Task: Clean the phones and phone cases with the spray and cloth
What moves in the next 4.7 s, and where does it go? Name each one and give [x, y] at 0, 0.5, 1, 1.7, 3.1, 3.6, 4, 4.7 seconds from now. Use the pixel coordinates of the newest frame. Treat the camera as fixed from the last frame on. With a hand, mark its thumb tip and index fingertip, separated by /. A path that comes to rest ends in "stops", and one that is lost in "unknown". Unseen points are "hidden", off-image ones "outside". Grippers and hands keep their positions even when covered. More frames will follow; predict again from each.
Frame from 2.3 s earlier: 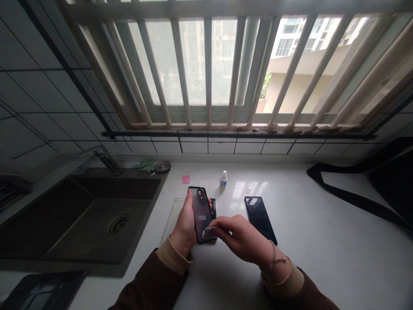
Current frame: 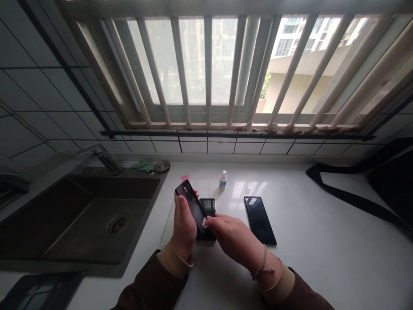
black-rimmed translucent phone case: hidden hidden [212, 237] [210, 238] [200, 214] [202, 217] [205, 221] [193, 201]
grey cleaning cloth: [205, 223] [207, 234] [217, 218] [229, 199] [206, 230] [233, 199] [211, 209] [209, 214]
right hand: [213, 227]/[204, 226] [211, 232]/[204, 236] unknown

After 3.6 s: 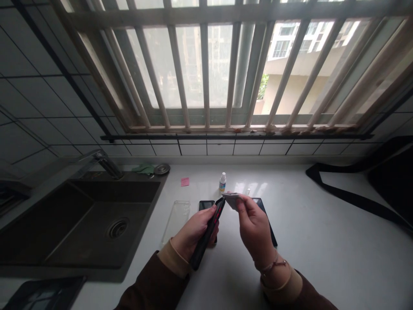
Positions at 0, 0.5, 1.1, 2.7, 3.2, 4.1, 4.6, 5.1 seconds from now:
black-rimmed translucent phone case: [202, 219] [205, 223] [193, 203] [212, 221] [217, 219] [218, 224] [218, 223] [206, 217]
grey cleaning cloth: [232, 201] [210, 211] [208, 216] hidden [230, 201] [227, 199] [227, 208] [236, 202]
right hand: [237, 202]/[231, 196] [220, 222]/[207, 212] [218, 227]/[205, 215] unknown

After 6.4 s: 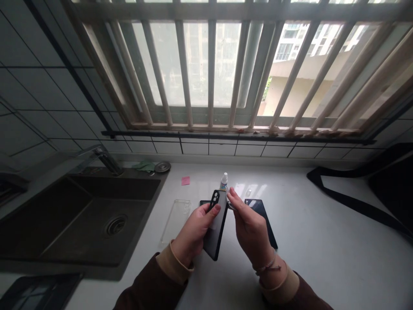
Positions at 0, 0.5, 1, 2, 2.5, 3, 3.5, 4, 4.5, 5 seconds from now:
black-rimmed translucent phone case: [216, 226] [190, 204] [202, 212] [197, 212] [216, 221] [235, 219] stops
grey cleaning cloth: [230, 203] [206, 225] [236, 202] [215, 258] [222, 217] [235, 211] [234, 212] [256, 199] [257, 200] [260, 196]
left hand: [220, 204]/[225, 205] [185, 190]/[190, 190] [197, 193]/[211, 199] [180, 189]/[200, 194] [217, 204]/[216, 202] [223, 213]/[220, 204] [236, 251]/[231, 238] [253, 260]/[248, 244] [260, 249]/[254, 243] [262, 248]/[259, 233]
right hand: [234, 211]/[226, 196] [219, 229]/[202, 223] [241, 196]/[235, 193] [216, 247]/[206, 255] [225, 210]/[218, 212] [239, 206]/[235, 207] [237, 208]/[234, 211] [259, 197]/[257, 199] [261, 197]/[259, 200] [264, 192]/[261, 191]

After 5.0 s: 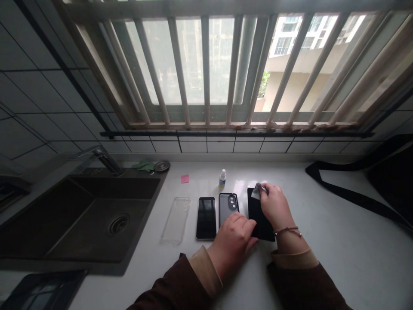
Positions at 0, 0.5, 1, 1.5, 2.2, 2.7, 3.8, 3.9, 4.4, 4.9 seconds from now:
grey cleaning cloth: [258, 191] [241, 194] [253, 185] [217, 202] [220, 229] [229, 192] [233, 188] [225, 196] [215, 225] [244, 192]
grey phone with barcode sticker: [259, 215] [235, 221] [227, 222] [222, 218] [208, 202] [223, 215] [221, 213] [217, 211] [206, 201] [219, 216]
left hand: [260, 242]/[257, 228] [245, 221]/[246, 215] [222, 202]/[248, 220] [215, 198]/[228, 195] [199, 191]/[217, 192] [218, 198]/[234, 203] [216, 196]/[232, 203] [214, 195]/[228, 199] [197, 191]/[213, 191] [218, 200]/[226, 210]
right hand: [262, 187]/[259, 187] [242, 188]/[238, 192] [254, 187]/[250, 180] [224, 209]/[210, 203] [222, 220]/[212, 222] [233, 197]/[224, 191] [239, 195]/[231, 185] [232, 202]/[220, 193] [222, 224]/[211, 224] [248, 185]/[242, 185]

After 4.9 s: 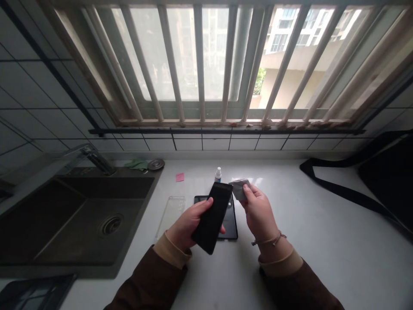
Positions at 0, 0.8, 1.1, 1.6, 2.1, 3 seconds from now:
grey cleaning cloth: [239, 190] [234, 186] [229, 183] [207, 203] [203, 208] [242, 189]
grey phone with barcode sticker: [212, 217] [216, 217] [216, 215] [192, 196] [183, 196] [210, 207]
left hand: [213, 199]/[221, 209] [218, 201]/[224, 205] [217, 199]/[224, 201] [185, 190]/[196, 186] [169, 192]/[184, 181] [202, 191]/[223, 196]
right hand: [243, 183]/[238, 183] [239, 186]/[230, 182] [233, 193]/[228, 183] [213, 214]/[203, 203] [211, 219]/[198, 209] [246, 185]/[240, 182]

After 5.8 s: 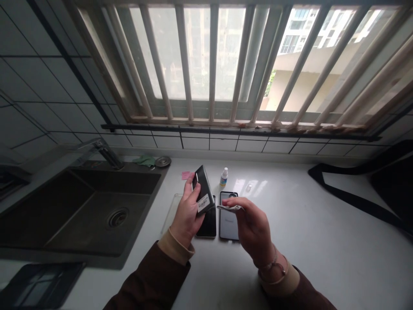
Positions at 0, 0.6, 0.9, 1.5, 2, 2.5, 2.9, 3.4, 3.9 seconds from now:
grey cleaning cloth: [228, 208] [227, 204] [241, 197] [228, 198] [211, 225] [225, 208] [223, 198] [211, 230] [242, 192]
grey phone with barcode sticker: hidden [208, 201] [212, 206] [222, 224] [213, 205] [213, 210] [217, 220] [206, 204] [213, 211]
right hand: [236, 209]/[226, 206] [229, 198]/[220, 196] [242, 189]/[237, 190] [234, 202]/[222, 191] [216, 223]/[201, 222] [230, 206]/[220, 204] [229, 205]/[218, 196] [219, 232]/[205, 231] [244, 191]/[235, 188]

